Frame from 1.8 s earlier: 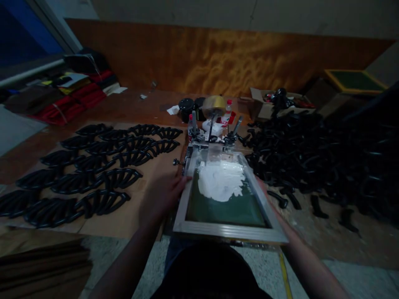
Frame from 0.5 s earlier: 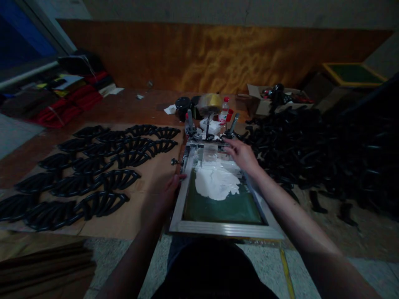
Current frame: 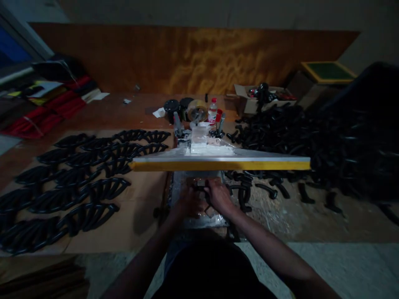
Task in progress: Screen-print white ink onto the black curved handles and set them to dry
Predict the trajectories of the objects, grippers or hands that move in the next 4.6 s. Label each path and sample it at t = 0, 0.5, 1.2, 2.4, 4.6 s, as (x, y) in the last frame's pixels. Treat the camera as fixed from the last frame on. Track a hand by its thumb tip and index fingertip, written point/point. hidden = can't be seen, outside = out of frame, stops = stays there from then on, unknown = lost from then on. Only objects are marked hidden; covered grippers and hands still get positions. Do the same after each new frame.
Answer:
aluminium screen-printing frame: (215, 158) (215, 158) (214, 190) (209, 192) (208, 192)
small squeegee: (199, 136) (199, 136) (199, 136) (202, 183) (199, 136)
black curved handle: (196, 188) (153, 188) (151, 193) stops
black curved handle: hidden (233, 180) hidden hidden (145, 199)
left hand: (194, 186)/(199, 190) (159, 191)/(156, 197) (171, 181)/(177, 179) (181, 193)/(179, 186) (179, 197)/(176, 188)
right hand: (204, 192)/(205, 190) (242, 187)/(233, 181) (230, 173)/(227, 176) (203, 190)/(197, 184) (219, 165)/(218, 151)

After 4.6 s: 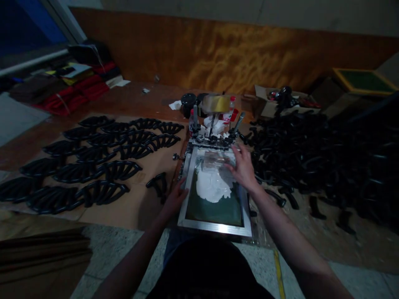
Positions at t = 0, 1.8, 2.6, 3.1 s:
aluminium screen-printing frame: (215, 189) (227, 152) (233, 152) (218, 190)
black curved handle: hidden (204, 202) (209, 183) hidden
right hand: (230, 163)/(231, 150) (208, 192)/(208, 192) (214, 186)/(208, 181) (248, 169)/(247, 165)

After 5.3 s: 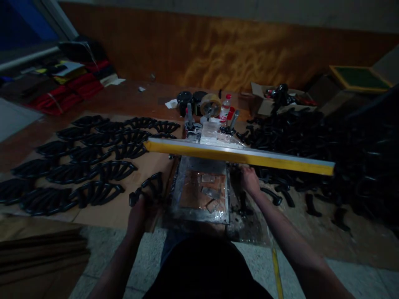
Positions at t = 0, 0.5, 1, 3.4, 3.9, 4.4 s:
aluminium screen-printing frame: (228, 151) (228, 151) (217, 186) (232, 149) (232, 149) (215, 188)
black curved handle: (242, 171) (205, 183) hidden hidden hidden (129, 213)
black curved handle: hidden hidden hidden (241, 195) (205, 185) hidden
right hand: (240, 177)/(234, 173) (216, 184)/(209, 180) unknown

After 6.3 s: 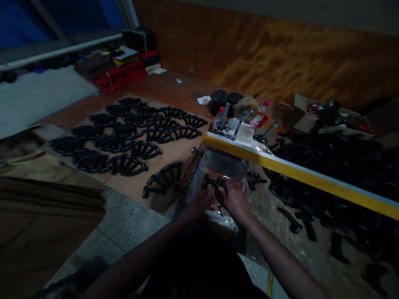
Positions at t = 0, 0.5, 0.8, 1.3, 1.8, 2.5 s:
black curved handle: (209, 182) (143, 202) hidden hidden hidden hidden
bunch of black curved handles: hidden (164, 177) (162, 176) (162, 173) (163, 158) (151, 143)
left hand: (211, 187)/(216, 192) (156, 191)/(161, 196) unknown
right hand: (219, 189)/(219, 188) (177, 176)/(177, 174) (175, 175)/(176, 174) (176, 174)/(177, 173) (181, 163)/(179, 158) (188, 164)/(185, 162)

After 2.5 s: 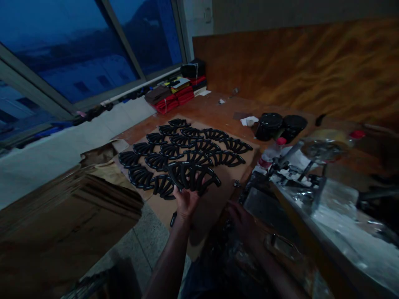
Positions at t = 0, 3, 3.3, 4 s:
aluminium screen-printing frame: (340, 228) (340, 228) (340, 228) outside
bunch of black curved handles: (192, 176) hidden hidden (227, 187)
black curved handle: (174, 219) (174, 219) (203, 213) (213, 233)
right hand: (230, 209)/(225, 202) outside outside outside/(369, 291)

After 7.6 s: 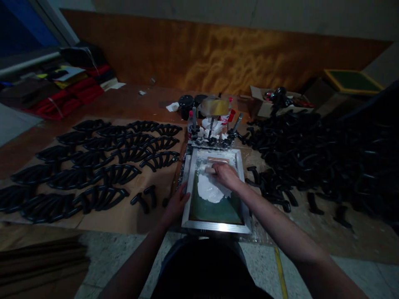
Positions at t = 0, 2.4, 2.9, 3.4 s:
aluminium screen-printing frame: hidden (233, 152) (223, 173) (216, 190)
small squeegee: (213, 169) (216, 139) stops
black curved handle: (253, 173) (216, 184) hidden hidden
right hand: (214, 176)/(212, 173) (220, 183)/(224, 183) (222, 185)/(219, 180) (225, 163)/(227, 148)

